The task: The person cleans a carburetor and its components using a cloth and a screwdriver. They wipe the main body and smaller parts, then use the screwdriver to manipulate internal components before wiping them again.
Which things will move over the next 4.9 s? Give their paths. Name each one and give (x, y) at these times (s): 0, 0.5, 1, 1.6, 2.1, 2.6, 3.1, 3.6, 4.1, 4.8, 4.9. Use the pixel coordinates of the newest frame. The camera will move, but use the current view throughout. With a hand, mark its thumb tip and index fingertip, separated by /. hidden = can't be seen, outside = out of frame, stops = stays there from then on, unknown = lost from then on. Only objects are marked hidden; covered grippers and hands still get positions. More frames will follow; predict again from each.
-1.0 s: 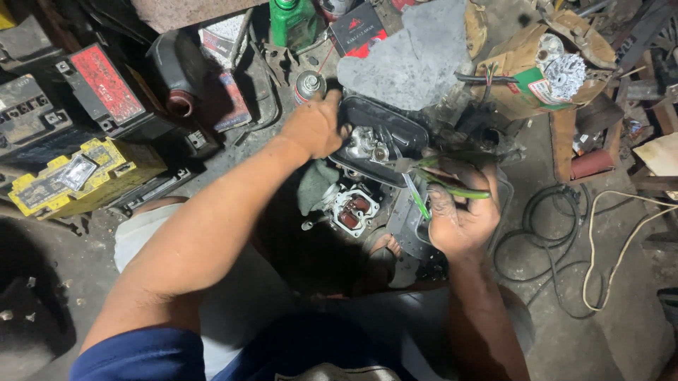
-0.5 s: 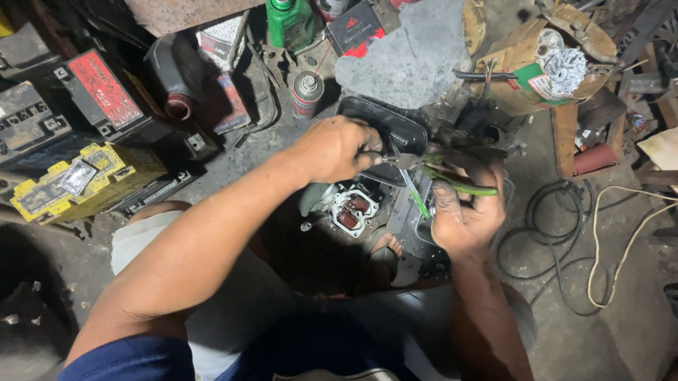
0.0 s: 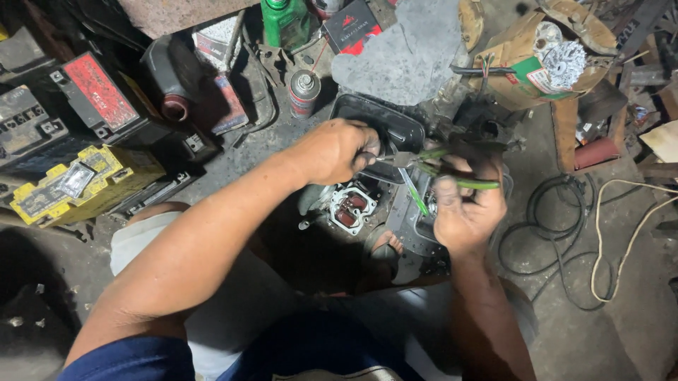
green-handled pliers: (441, 169) (476, 170) (414, 181) (402, 183) (375, 193) (375, 192) (374, 194) (372, 195) (372, 199) stops
small metal pin: (383, 158) (389, 160) (381, 178) hidden hidden (329, 215) hidden hidden hidden hidden hidden
left hand: (369, 161)/(370, 155) (383, 163)/(383, 157) (372, 186)/(373, 176) (329, 212)/(327, 202) (321, 223)/(312, 218) (326, 222)/(317, 221) (327, 217)/(317, 218) (328, 218)/(319, 218) (328, 218)/(319, 219) (332, 212)/(326, 214) (332, 212)/(326, 213)
right hand: (444, 174)/(457, 164) (450, 166)/(476, 155) (383, 182)/(386, 182) (377, 194)/(380, 179) (360, 200)/(361, 184) (363, 200)/(368, 184) (364, 205)/(371, 188) (361, 203)/(361, 188) (359, 204)/(361, 189) stops

